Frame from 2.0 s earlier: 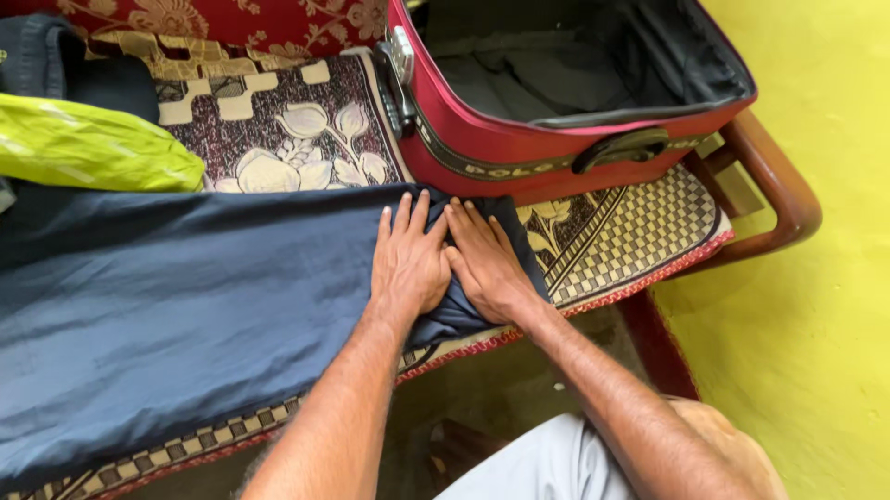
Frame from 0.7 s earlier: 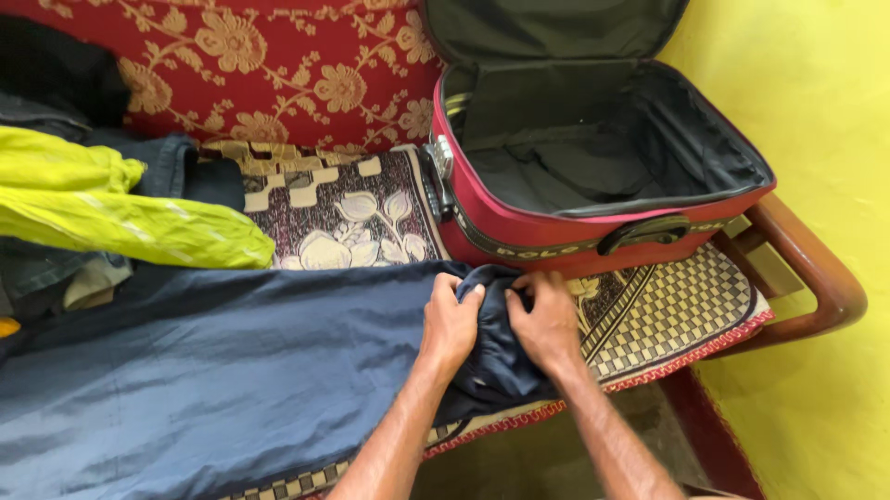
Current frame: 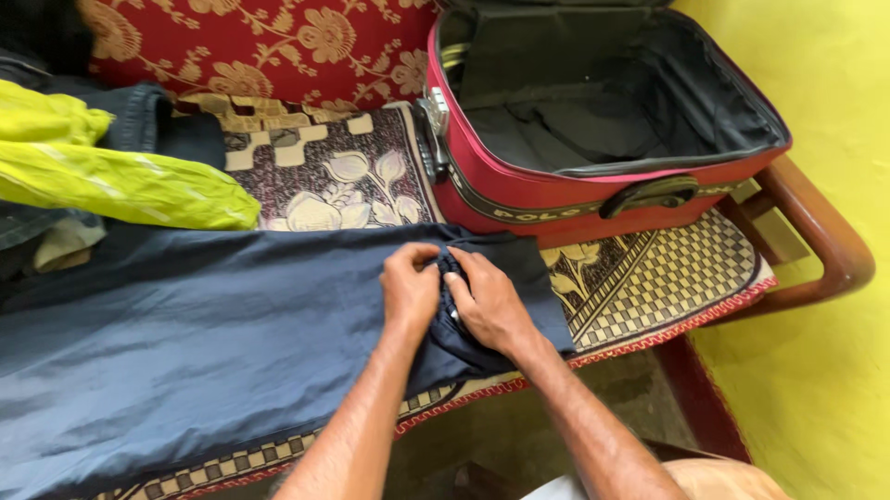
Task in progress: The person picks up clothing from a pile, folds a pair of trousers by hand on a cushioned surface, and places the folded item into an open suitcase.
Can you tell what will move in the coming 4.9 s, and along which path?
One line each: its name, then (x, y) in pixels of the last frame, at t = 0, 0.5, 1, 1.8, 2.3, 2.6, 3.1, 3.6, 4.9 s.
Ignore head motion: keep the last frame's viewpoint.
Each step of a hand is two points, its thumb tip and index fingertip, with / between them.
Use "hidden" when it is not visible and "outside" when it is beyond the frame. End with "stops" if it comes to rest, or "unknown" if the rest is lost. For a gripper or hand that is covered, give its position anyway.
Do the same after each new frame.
navy blue trousers: (243, 340) (247, 347) (244, 331) (214, 348) (90, 384) (96, 361) (119, 355) (115, 357) (160, 357)
left hand: (434, 260)/(433, 248) (447, 282)/(446, 244) (442, 284)/(440, 241) (458, 271)/(446, 261) (270, 265)/(289, 278) (263, 262)/(242, 234) (327, 272)/(297, 230) (301, 283)/(284, 238) (147, 268)/(146, 239)
right hand: (454, 268)/(451, 246) (465, 273)/(463, 254) (461, 279)/(466, 241) (511, 248)/(508, 231) (254, 319)/(250, 289) (322, 294)/(335, 243) (359, 225)/(386, 204) (307, 281)/(315, 236) (316, 286)/(321, 237)

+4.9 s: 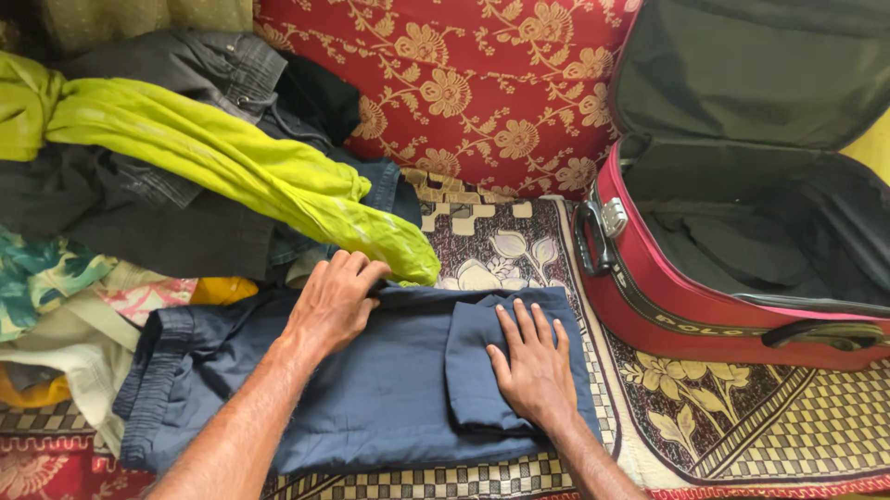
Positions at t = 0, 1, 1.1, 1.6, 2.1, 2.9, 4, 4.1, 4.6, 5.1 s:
left hand: (373, 302)/(381, 279) (288, 348)/(232, 325) (278, 349)/(227, 322) (296, 336)/(245, 310) (368, 344)/(342, 301) (369, 334)/(346, 291) (516, 378)/(495, 326) (513, 375)/(482, 325) (503, 296)/(499, 288) (479, 290)/(457, 290)
right hand: (492, 347)/(503, 305) (494, 344)/(504, 303) (490, 346)/(503, 304) (494, 340)/(505, 298) (497, 344)/(508, 302) (495, 339)/(507, 297) (541, 350)/(571, 308) (558, 354)/(586, 318) (554, 359)/(578, 320) (557, 360)/(578, 320)

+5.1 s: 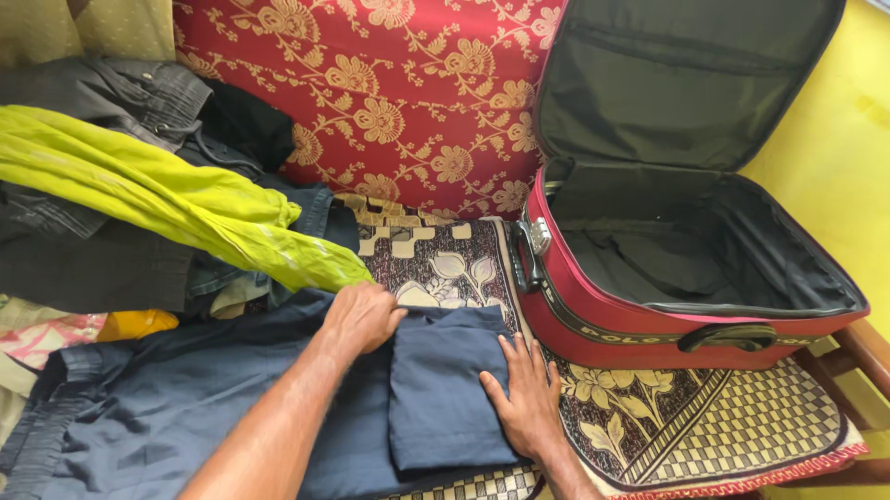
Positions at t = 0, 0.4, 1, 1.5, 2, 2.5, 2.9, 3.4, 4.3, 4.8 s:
navy blue trousers: (292, 403) (276, 399) (278, 414) (284, 396) (298, 400) (351, 404) (300, 414) (298, 399) (374, 385) (378, 391)
left hand: (408, 313)/(388, 313) (414, 338)/(429, 333) (435, 347)/(427, 323) (443, 364)/(430, 321) (454, 360)/(430, 319) (480, 326)/(467, 307) (347, 338)/(359, 343) (372, 356)/(342, 314) (338, 361)/(331, 319) (318, 361)/(310, 314)
right hand: (486, 377)/(506, 337) (485, 378)/(505, 338) (488, 378)/(507, 339) (462, 364)/(474, 324) (504, 371)/(508, 361) (537, 363)/(542, 334) (328, 397)/(340, 359) (411, 357)/(454, 323) (399, 365)/(412, 320) (399, 365)/(412, 321)

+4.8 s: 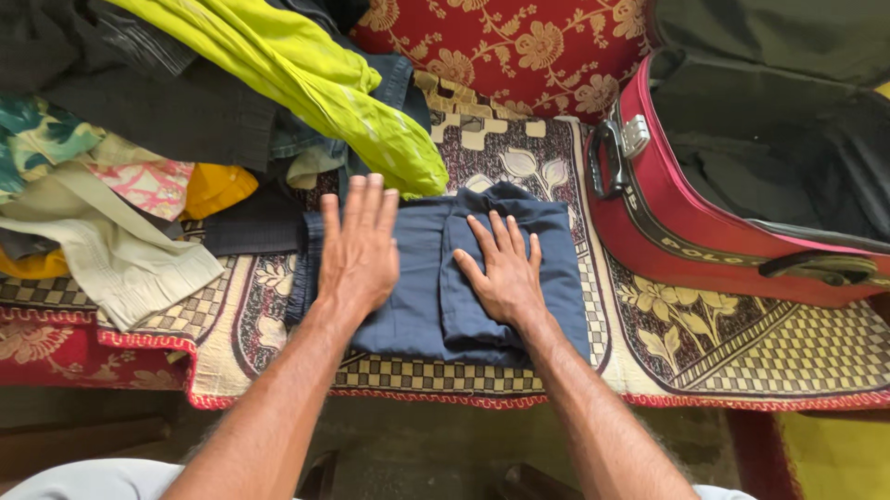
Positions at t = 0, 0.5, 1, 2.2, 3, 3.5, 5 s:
navy blue trousers: (434, 278) (434, 276) (446, 278) (449, 288) (401, 278) (407, 280) (416, 266)
left hand: (378, 240)/(375, 192) (385, 249)/(373, 207) (360, 206)/(341, 202) (477, 292)/(438, 247) (370, 241)/(373, 245) (424, 263)/(407, 214) (425, 255)/(367, 205)
right hand: (458, 256)/(474, 217) (466, 257)/(479, 218) (464, 260)/(478, 221) (551, 290)/(551, 281) (379, 262)/(386, 238) (431, 278)/(451, 235) (430, 279)/(456, 236)

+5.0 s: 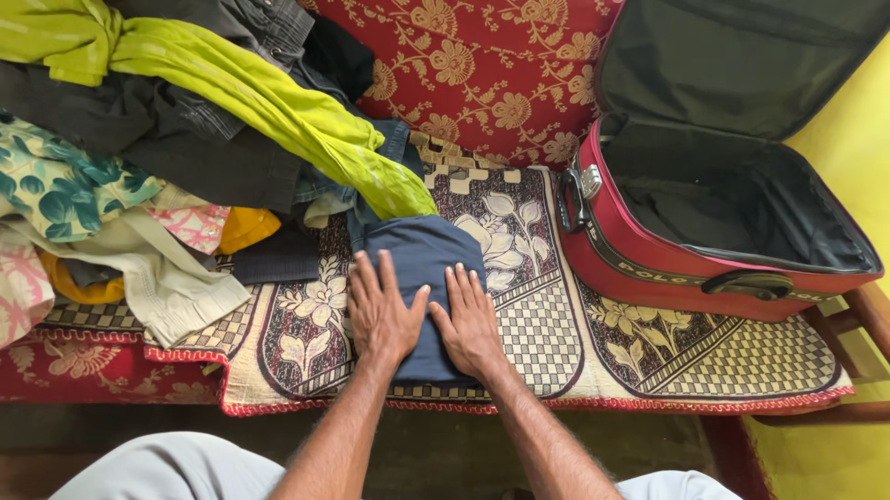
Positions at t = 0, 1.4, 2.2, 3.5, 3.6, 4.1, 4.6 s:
navy blue trousers: (421, 296) (473, 279) (464, 282) (460, 288) (462, 288) (459, 291) (515, 266)
left hand: (429, 286)/(379, 247) (453, 299)/(420, 253) (415, 265)/(397, 255) (456, 278)/(432, 236) (459, 277)/(423, 235) (446, 278)/(413, 276) (492, 249)/(477, 245)
right hand: (433, 305)/(453, 270) (483, 319)/(473, 321) (517, 270)/(528, 258) (465, 282)/(477, 252) (467, 283)/(478, 254) (486, 284)/(511, 273) (555, 265)/(541, 249)

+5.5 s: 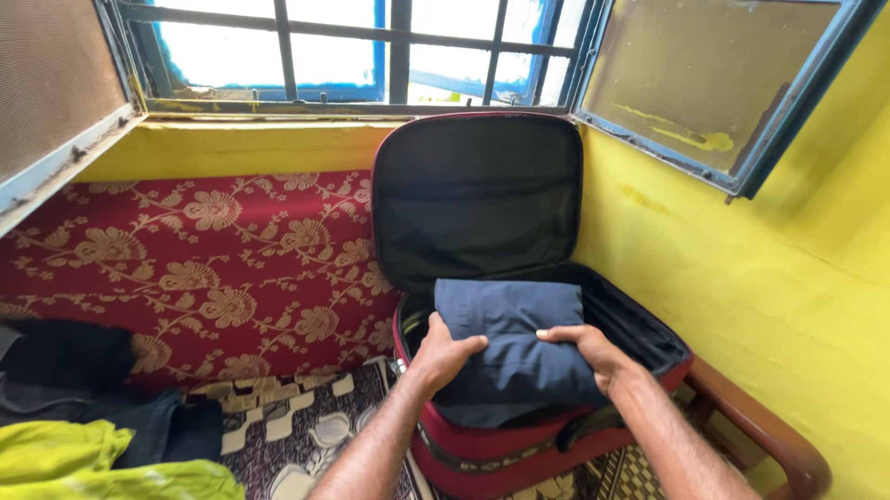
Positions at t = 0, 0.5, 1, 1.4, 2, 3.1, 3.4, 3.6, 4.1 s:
navy blue trousers: (509, 340) (506, 325) (481, 382) (474, 366) (472, 357) (464, 353) (464, 353) (464, 353) (455, 354)
left hand: (483, 341)/(446, 319) (437, 379)/(421, 334) (435, 378)/(423, 348) (433, 379)/(425, 354) (434, 378)/(424, 353) (438, 362)/(432, 351) (439, 364)/(430, 348) (444, 370)/(444, 353) (447, 371)/(437, 350)
right hand: (543, 333)/(533, 338) (529, 318)/(533, 300) (488, 380)/(516, 362) (486, 370)/(501, 316) (432, 384)/(421, 361) (485, 380)/(490, 373) (479, 367)/(482, 363) (474, 368)/(480, 353) (476, 367)/(477, 351)

